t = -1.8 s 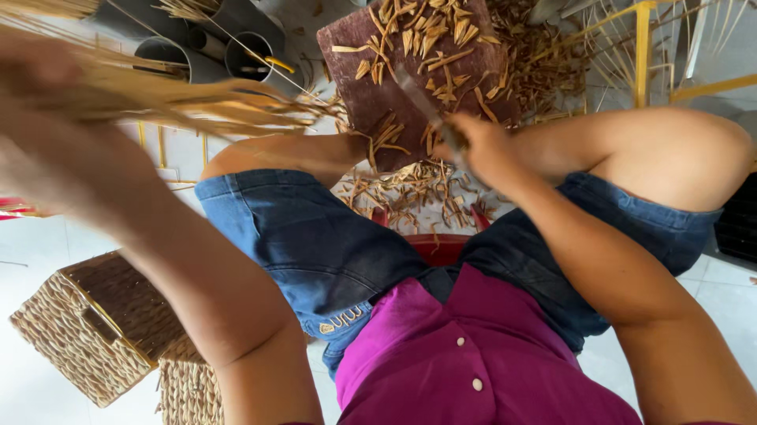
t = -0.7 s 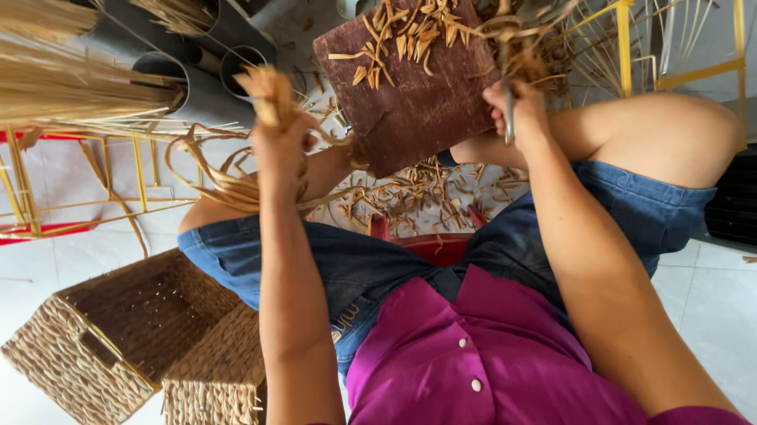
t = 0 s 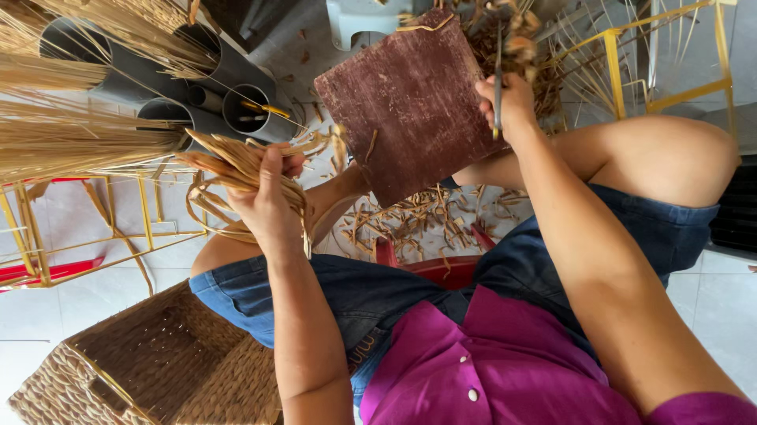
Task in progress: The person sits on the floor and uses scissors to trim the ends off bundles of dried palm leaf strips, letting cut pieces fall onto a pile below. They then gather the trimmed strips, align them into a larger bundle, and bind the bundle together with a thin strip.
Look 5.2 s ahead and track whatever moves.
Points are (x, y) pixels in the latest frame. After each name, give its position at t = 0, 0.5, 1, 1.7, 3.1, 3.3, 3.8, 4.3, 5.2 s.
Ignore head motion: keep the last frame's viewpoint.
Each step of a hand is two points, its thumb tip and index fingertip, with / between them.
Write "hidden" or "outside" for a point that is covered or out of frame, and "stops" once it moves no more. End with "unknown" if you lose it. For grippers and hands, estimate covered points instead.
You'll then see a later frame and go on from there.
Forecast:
bundle of dried palm leaf strips: (242, 175) (398, 241) (388, 237) (342, 199) (438, 74) (436, 74) (437, 84) (447, 86) (457, 71)
metal scissors: (498, 83) (492, 99) (432, 160) (600, 33) (564, 84) (543, 89) (517, 107) (519, 102) (516, 76)
left hand: (273, 150)/(278, 148) (427, 254)/(421, 243) (425, 237)/(421, 229) (368, 202)/(374, 195) (483, 68)/(474, 52) (475, 72)/(466, 57) (489, 87)/(476, 68) (492, 92)/(486, 81) (503, 60)/(507, 44)
right hand: (471, 82)/(478, 80) (466, 123)/(462, 99) (427, 193)/(431, 150) (541, 72)/(569, 22) (513, 120)/(539, 64) (509, 133)/(545, 62) (484, 142)/(496, 99) (490, 139)/(498, 97) (460, 141)/(498, 65)

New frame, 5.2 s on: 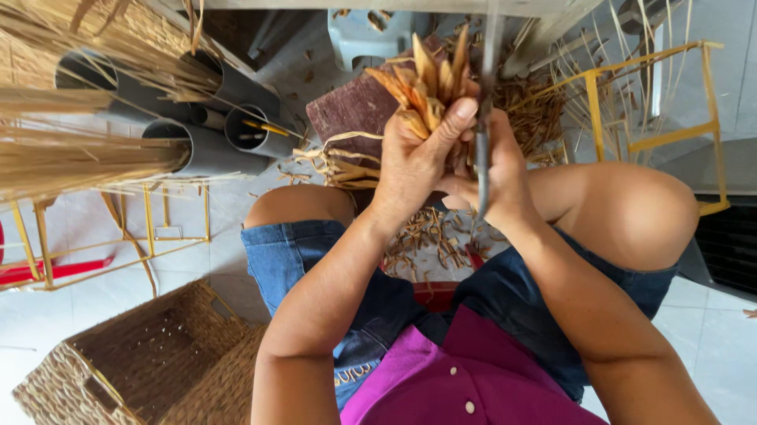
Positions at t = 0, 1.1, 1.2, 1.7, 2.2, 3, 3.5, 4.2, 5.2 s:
bundle of dried palm leaf strips: (426, 112) (456, 186) (452, 192) (505, 183) (464, 211) (383, 176) (365, 186) (383, 162) (353, 163)
metal scissors: (485, 118) (601, 218) (605, 238) (630, 243) (581, 243) (481, 247) (538, 216) (471, 207) (561, 218)
left hand: (463, 107)/(471, 90) (332, 22)/(356, 25) (304, 10)/(328, 17) (250, 21)/(192, 20) (409, 117)/(438, 100) (310, 40)/(343, 11) (317, 91)/(346, 74) (398, 155)/(403, 128) (335, 172)/(368, 162)
right hand: (430, 177)/(468, 106) (514, 246)/(535, 217) (528, 265)/(548, 238) (589, 230)/(612, 209) (504, 258)/(525, 235) (451, 278)/(455, 260) (522, 265)/(530, 211) (466, 259)/(483, 194) (547, 271)/(537, 206)

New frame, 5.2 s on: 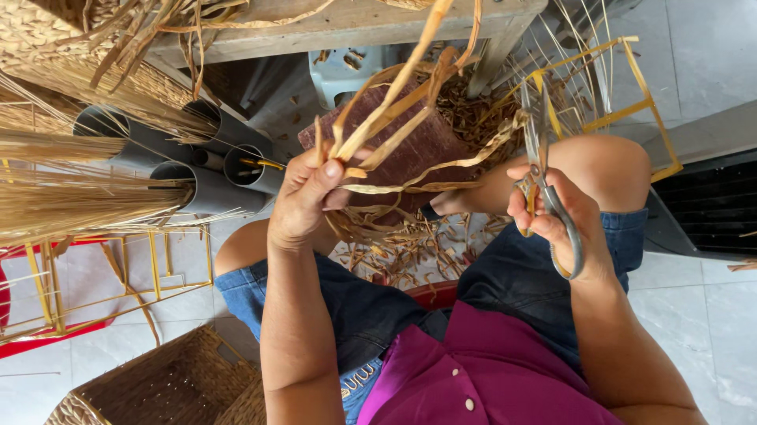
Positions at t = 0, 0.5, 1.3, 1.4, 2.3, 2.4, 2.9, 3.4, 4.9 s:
bundle of dried palm leaf strips: (349, 153) (341, 156) (348, 151) (342, 154) (348, 171) (347, 171) (368, 185) (370, 183) (316, 197)
metal scissors: (539, 175) (505, 216) (464, 223) (478, 212) (492, 181) (500, 180) (533, 183) (519, 172) (460, 164)
left hand: (334, 161)/(362, 153) (321, 159)/(350, 152) (333, 156)/(362, 148) (325, 158)/(355, 150) (324, 178)/(350, 174) (324, 177)/(350, 173) (342, 189)/(366, 190) (343, 191)/(366, 190) (251, 139)/(256, 179)
right hand: (536, 220)/(518, 172) (491, 263)/(485, 204) (452, 264)/(451, 217) (464, 253)/(460, 211) (477, 217)/(474, 192) (488, 217)/(480, 194) (532, 215)/(510, 188) (517, 208)/(501, 184) (448, 179)/(447, 165)

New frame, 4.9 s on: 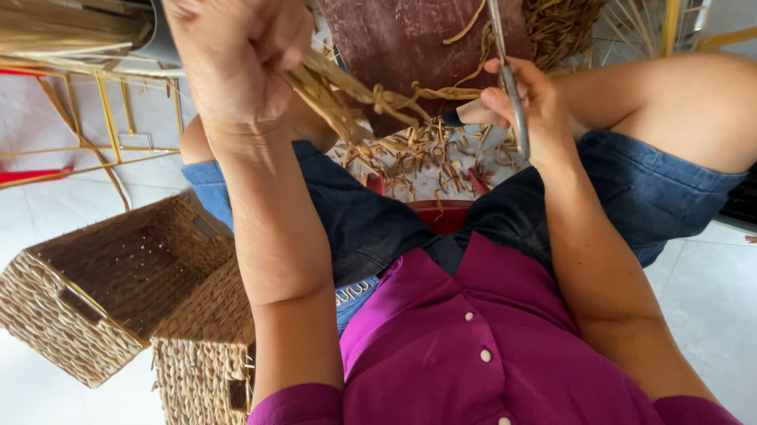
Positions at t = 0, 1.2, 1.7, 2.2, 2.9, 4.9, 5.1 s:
bundle of dried palm leaf strips: (325, 89) (173, 34) (260, 82) (306, 80) (426, 29) outside outside
left hand: outside/(241, 42) outside outside/(78, 96) (3, 119)/(38, 98) (428, 54)/outside outside/(159, 13) outside/(166, 1)

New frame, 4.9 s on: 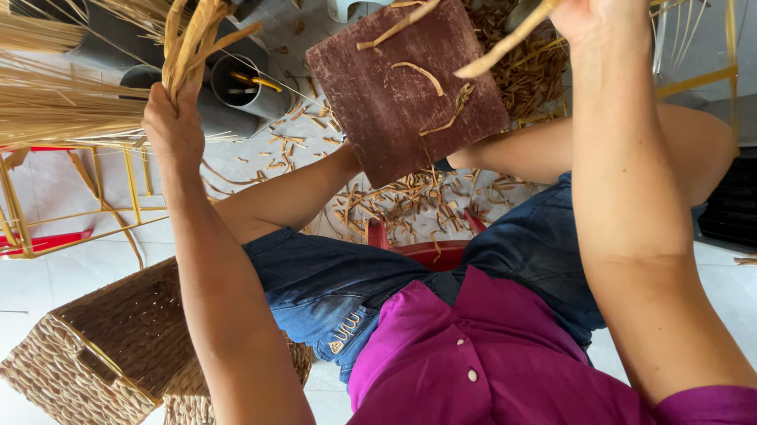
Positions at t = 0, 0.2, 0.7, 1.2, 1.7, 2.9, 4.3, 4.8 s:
bundle of dried palm leaf strips: (183, 71) (176, 65) (197, 56) (213, 46) (399, 100) (334, 36) (406, 96) (408, 82)
thin palm leaf binding strip: hidden hidden (486, 1) (402, 66) (422, 106) (396, 99) (381, 48) (404, 14)
left hand: (190, 74)/(183, 94) (181, 70)/(190, 85) (200, 65)/(210, 74) (221, 50)/(227, 65) (397, 106)/(387, 93) (325, 63)/(334, 48) (407, 122)/(407, 105) (402, 96)/(406, 99)

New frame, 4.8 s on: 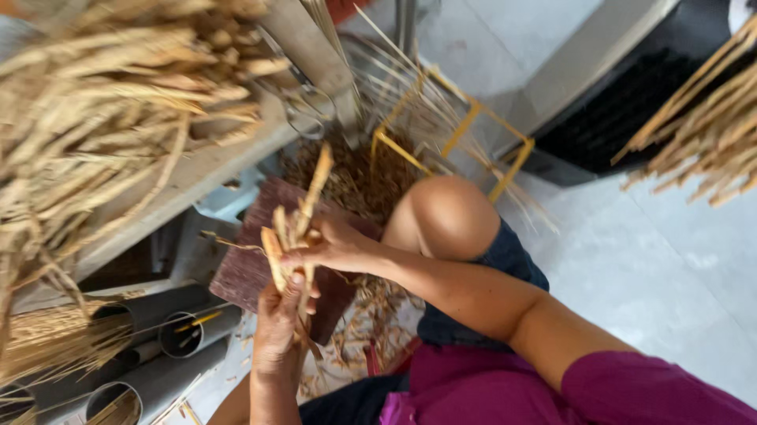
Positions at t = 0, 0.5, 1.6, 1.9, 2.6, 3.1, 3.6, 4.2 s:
bundle of dried palm leaf strips: (293, 260) (144, 292) (283, 237) (286, 235) (280, 250) (280, 240) (276, 228) (294, 220)
thin palm leaf binding strip: (242, 247) (221, 262) stops
left hand: (298, 270)/(306, 265) (164, 295)/(180, 300) (286, 251)/(303, 230) (293, 243)/(314, 224) (298, 245)/(325, 246) (303, 252)/(312, 237) (300, 240)/(306, 228) (278, 278)/(267, 266)
right hand: (280, 257)/(281, 233) (330, 237)/(332, 209) (293, 121)/(282, 107) (293, 166)/(282, 154) (275, 186)/(235, 165) (306, 177)/(278, 141) (292, 194)/(263, 158) (338, 179)/(336, 170)

